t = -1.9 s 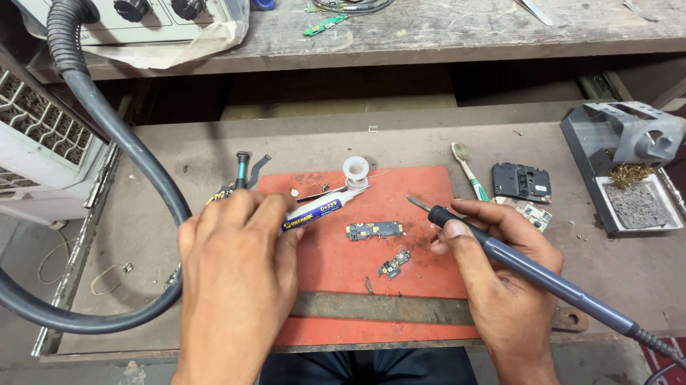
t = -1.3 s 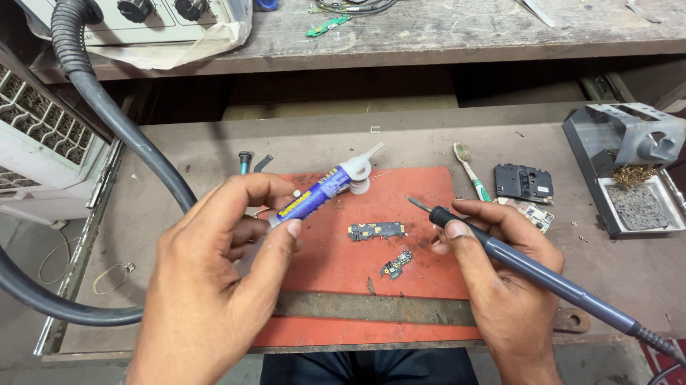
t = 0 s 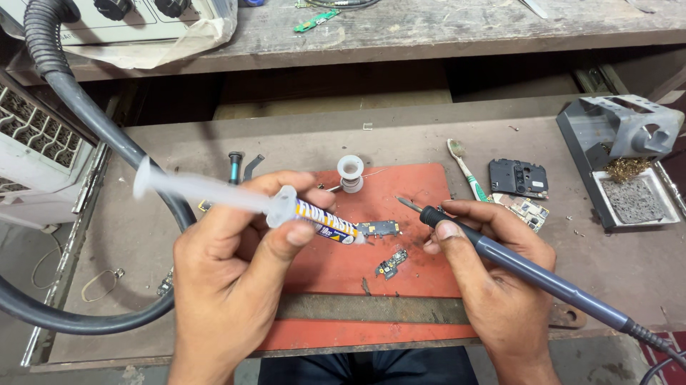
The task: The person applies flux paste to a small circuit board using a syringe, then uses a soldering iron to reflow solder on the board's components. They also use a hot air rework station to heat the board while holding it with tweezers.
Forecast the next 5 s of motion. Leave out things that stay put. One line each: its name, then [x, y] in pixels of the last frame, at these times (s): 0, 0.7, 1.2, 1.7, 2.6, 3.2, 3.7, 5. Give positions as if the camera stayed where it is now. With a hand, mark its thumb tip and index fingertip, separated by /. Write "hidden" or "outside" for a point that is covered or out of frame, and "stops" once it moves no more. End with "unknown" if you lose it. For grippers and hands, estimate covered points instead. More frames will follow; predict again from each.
flux paste syringe: [281, 207] [289, 192] [308, 190] [310, 190] [309, 189] [310, 192] [312, 192] [286, 187]
blue-grey soldering iron: [520, 266] [518, 265] [517, 267] [513, 267] [511, 266] [512, 268] [512, 268] [493, 270]
left hand: [310, 222]/[303, 180] [306, 201]/[191, 131] [325, 199]/[231, 129] [325, 197]/[236, 126] [325, 196]/[238, 126] [325, 200]/[240, 128] [325, 199]/[243, 127] [301, 194]/[209, 123]
right hand: [445, 228]/[447, 209] [444, 228]/[445, 208] [441, 232]/[438, 214] [438, 232]/[436, 215] [437, 234]/[435, 216] [437, 234]/[434, 216] [437, 234]/[434, 217] [417, 244]/[416, 226]

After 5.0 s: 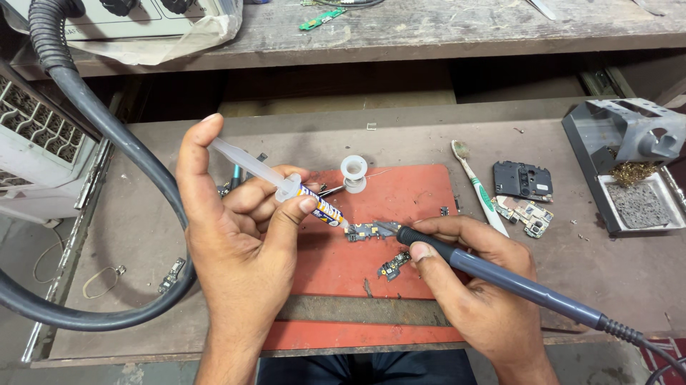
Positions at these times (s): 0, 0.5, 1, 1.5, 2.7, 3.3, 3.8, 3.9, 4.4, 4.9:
left hand: [302, 195]/[211, 123] [305, 196]/[217, 122] [305, 196]/[217, 125] [305, 198]/[219, 124] [310, 204]/[223, 127] [309, 201]/[222, 125] [310, 205]/[228, 127] [307, 203]/[221, 126] [298, 198]/[211, 121] [299, 199]/[214, 124]

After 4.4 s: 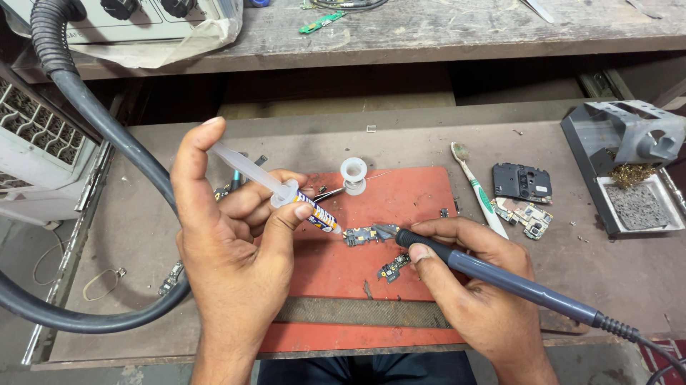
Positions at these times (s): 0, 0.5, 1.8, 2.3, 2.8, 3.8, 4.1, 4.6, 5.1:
flux paste syringe: [283, 192] [284, 193] [291, 200] [291, 200] [283, 193] [311, 200] [304, 212] [318, 212] [339, 198]
left hand: [298, 200]/[211, 124] [299, 201]/[214, 126] [302, 208]/[221, 132] [301, 208]/[222, 130] [296, 198]/[208, 120] [312, 199]/[268, 201] [303, 212]/[276, 211] [305, 221]/[297, 209] [329, 219]/[322, 201]

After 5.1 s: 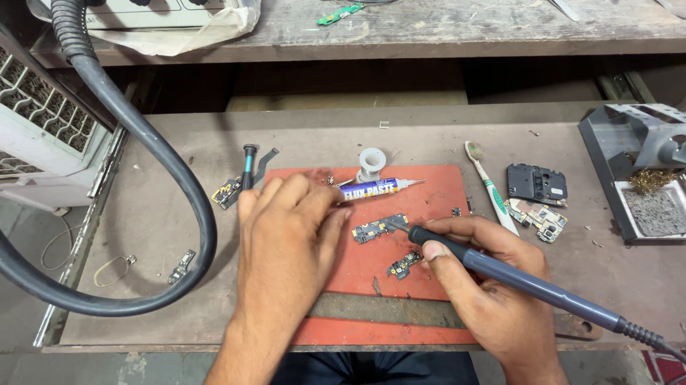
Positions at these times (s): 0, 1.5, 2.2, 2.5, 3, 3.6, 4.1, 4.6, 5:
flux paste syringe: [354, 192] [355, 224] [355, 224] [355, 224] [354, 217] [319, 186] [346, 173] stops
metal tweezers: hidden [327, 193] [315, 173] [310, 168] [338, 210] [299, 182] [306, 181] [326, 198] [338, 203]
left hand: [342, 213]/[336, 195] [305, 193]/[317, 189] [298, 176]/[299, 160] [303, 189]/[308, 163] [343, 236]/[335, 205] [313, 202]/[293, 186] [315, 192]/[325, 180] [349, 207]/[348, 197] [360, 211]/[355, 209]

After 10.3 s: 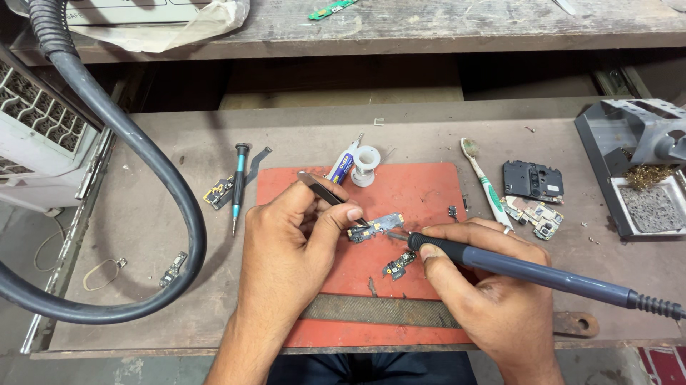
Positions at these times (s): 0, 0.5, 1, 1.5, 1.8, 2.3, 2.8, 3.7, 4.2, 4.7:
metal tweezers: [330, 198] [330, 198] [330, 198] [330, 197] [330, 197] [330, 197] [330, 197] [329, 198] [314, 199] [314, 204]
left hand: [353, 206]/[347, 210] [351, 207]/[346, 211] [352, 206]/[346, 210] [351, 206]/[346, 210] [351, 206]/[347, 210] [351, 205]/[347, 209] [351, 206]/[347, 210] [351, 205]/[345, 208] [335, 203]/[331, 204] [336, 211]/[332, 211]

